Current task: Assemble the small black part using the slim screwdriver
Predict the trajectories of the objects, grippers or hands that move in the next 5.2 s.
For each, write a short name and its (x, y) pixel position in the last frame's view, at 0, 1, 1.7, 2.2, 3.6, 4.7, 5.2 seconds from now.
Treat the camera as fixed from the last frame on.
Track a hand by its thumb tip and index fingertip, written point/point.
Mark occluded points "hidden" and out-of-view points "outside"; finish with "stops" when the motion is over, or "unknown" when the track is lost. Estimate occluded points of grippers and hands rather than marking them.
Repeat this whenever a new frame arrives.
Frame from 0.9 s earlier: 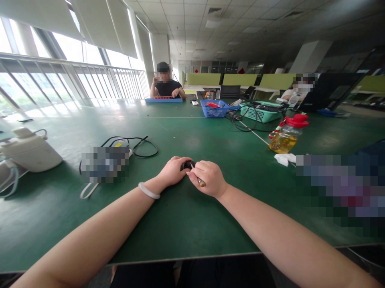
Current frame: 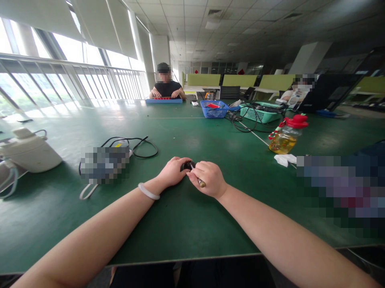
right hand: (188, 173)/(195, 180) (188, 173)/(195, 180) (188, 173)/(196, 180) (189, 172)/(196, 179) (187, 172)/(193, 179) (183, 180)/(191, 182) (186, 174)/(193, 178)

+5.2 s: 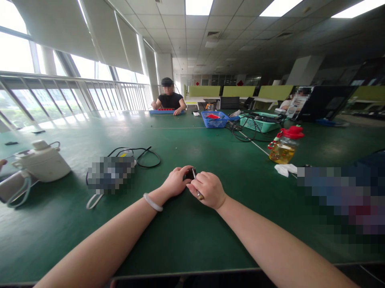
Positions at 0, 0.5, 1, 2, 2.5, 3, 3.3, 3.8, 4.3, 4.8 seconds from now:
slim screwdriver: (197, 186) (212, 170) (215, 168) (206, 177) (204, 178) (215, 163) (214, 166) (211, 168) stops
small black insert with metal contacts: hidden (198, 170) (195, 171) (195, 171) (195, 171) (195, 171) (195, 171) (195, 171) (190, 173) (185, 173)
left hand: (190, 180)/(193, 168) (190, 180)/(193, 170) (191, 180)/(193, 171) (190, 181)/(193, 171) (191, 181)/(194, 170) (187, 173)/(194, 165) (178, 171)/(187, 165) (181, 172)/(187, 168) (184, 176)/(194, 170) (186, 176)/(190, 171)
right hand: (188, 184)/(195, 188) (213, 159)/(209, 172) (213, 158)/(212, 171) (199, 171)/(202, 183) (195, 174)/(198, 185) (214, 158)/(212, 165) (210, 160)/(209, 168) (207, 162)/(206, 171) stops

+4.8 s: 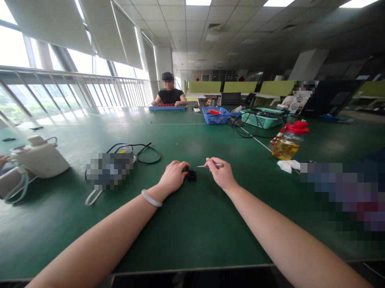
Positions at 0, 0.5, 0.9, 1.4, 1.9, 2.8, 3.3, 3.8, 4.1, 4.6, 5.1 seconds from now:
slim screwdriver: (211, 166) (210, 166) (210, 166) (210, 166) (210, 166) (212, 165) (213, 165) (213, 165) (219, 155) (213, 159) (209, 180)
left hand: (187, 172)/(190, 167) (186, 169)/(193, 164) (188, 171)/(196, 165) (192, 176)/(201, 175) (182, 171)/(185, 161) (197, 181)/(201, 162) (196, 179)/(199, 161) (196, 176)/(202, 164) (195, 179)/(193, 152) (196, 181)/(192, 151) (194, 179)/(196, 159)
right hand: (207, 159)/(205, 168) (207, 159)/(206, 168) (207, 160)/(205, 169) (207, 160)/(205, 168) (207, 160)/(205, 169) (209, 158)/(207, 167) (210, 157)/(208, 168) (208, 158)/(205, 167) (217, 153)/(212, 158) (211, 149)/(210, 164) (201, 180)/(203, 184)

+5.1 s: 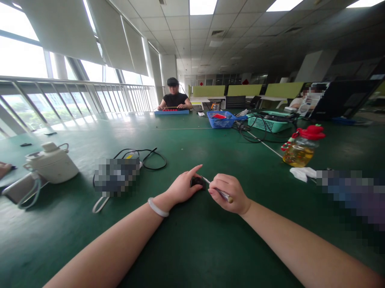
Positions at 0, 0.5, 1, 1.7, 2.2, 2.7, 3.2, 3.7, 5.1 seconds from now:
slim screwdriver: (218, 190) (213, 201) (212, 204) (210, 203) (209, 205) (206, 210) (213, 192) (216, 185) (219, 182)
left hand: (201, 187)/(203, 166) (199, 187)/(204, 171) (200, 187)/(205, 178) (200, 185)/(204, 177) (199, 185)/(204, 177) (199, 185)/(203, 174) (198, 184)/(200, 174) (199, 185)/(200, 172) (200, 186)/(200, 176)
right hand: (210, 190)/(212, 194) (203, 202)/(207, 203) (201, 207)/(208, 206) (199, 203)/(207, 204) (198, 205)/(207, 206) (198, 216)/(205, 211) (205, 191)/(209, 198) (209, 182)/(212, 190) (211, 176)/(213, 188)

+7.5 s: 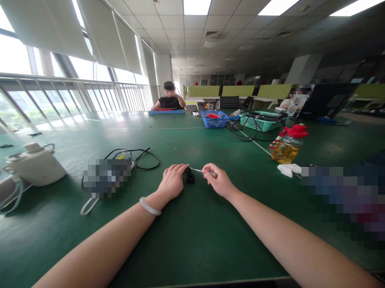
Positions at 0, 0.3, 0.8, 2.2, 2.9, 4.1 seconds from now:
small flat black cover: hidden hidden hidden (169, 174) (179, 173) hidden
left hand: (180, 174)/(188, 165) (183, 175)/(190, 170) (185, 172)/(187, 167) (192, 178)/(196, 174) (180, 175)/(181, 165) (195, 183)/(200, 167)

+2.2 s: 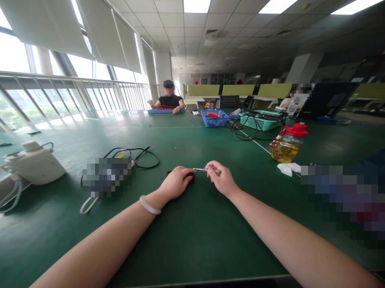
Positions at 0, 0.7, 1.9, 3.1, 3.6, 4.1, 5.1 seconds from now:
slim screwdriver: (208, 170) (207, 170) (209, 171) (213, 177) (239, 220) (196, 179) (205, 180)
small flat black cover: (168, 173) (178, 172) hidden hidden hidden hidden hidden
left hand: (192, 177)/(196, 172) (180, 174)/(181, 164) (195, 182)/(200, 166) (195, 182)/(196, 169) (196, 185)/(196, 162) (193, 181)/(192, 159) (189, 180)/(191, 169)
right hand: (207, 167)/(206, 171) (206, 167)/(206, 172) (206, 169)/(206, 173) (213, 185)/(204, 186) (230, 216)/(215, 207) (202, 188)/(199, 188) (203, 180)/(202, 184)

